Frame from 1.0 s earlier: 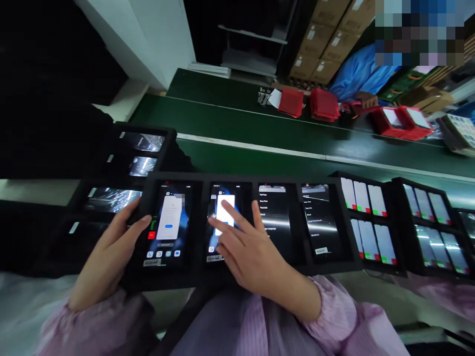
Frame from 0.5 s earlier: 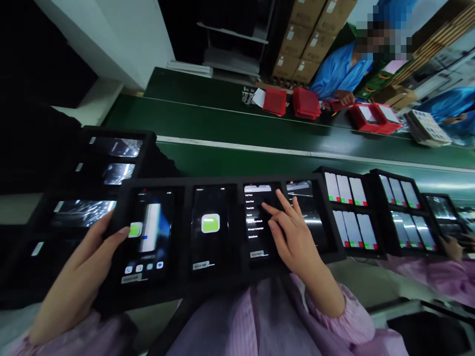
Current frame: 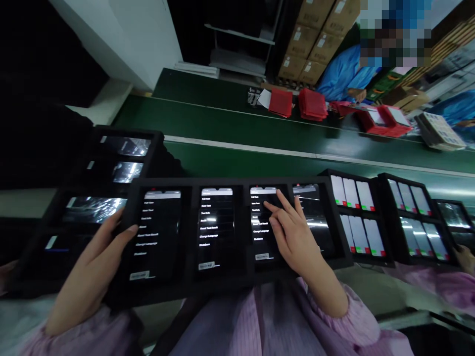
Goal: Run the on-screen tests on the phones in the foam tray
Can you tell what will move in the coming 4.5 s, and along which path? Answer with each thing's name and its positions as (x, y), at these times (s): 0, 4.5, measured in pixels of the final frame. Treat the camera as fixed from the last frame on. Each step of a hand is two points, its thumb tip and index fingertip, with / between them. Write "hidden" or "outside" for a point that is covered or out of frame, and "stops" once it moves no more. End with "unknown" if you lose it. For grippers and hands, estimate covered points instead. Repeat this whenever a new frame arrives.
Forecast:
right hand: (270, 218)/(258, 220) (219, 234)/(216, 232)

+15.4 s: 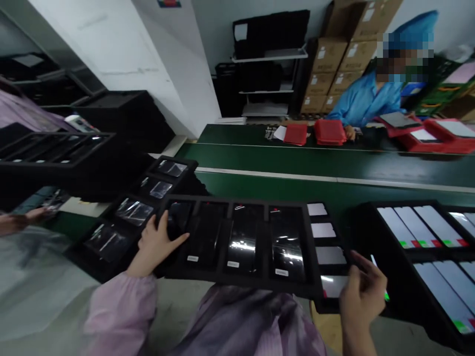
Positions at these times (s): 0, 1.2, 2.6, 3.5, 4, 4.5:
black foam tray with four phones: (230, 242) (227, 239) (219, 234) (225, 246) (228, 243) (230, 239)
left hand: (181, 227)/(163, 212) (182, 221)/(168, 203) (179, 221)/(166, 204) (159, 220)/(149, 213) unknown
right hand: (347, 263)/(345, 256) (246, 249)/(260, 246) (278, 230)/(294, 241) (279, 258)/(276, 259) (216, 250)/(221, 247) (201, 253)/(204, 264)

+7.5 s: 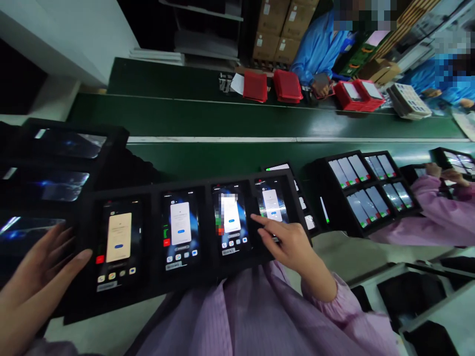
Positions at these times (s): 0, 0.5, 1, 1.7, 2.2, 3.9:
right hand: (256, 229)/(246, 226) (198, 244)/(195, 238) (162, 252)/(164, 240) (262, 204)/(255, 201) (228, 217)/(219, 218) (195, 222)/(190, 226)

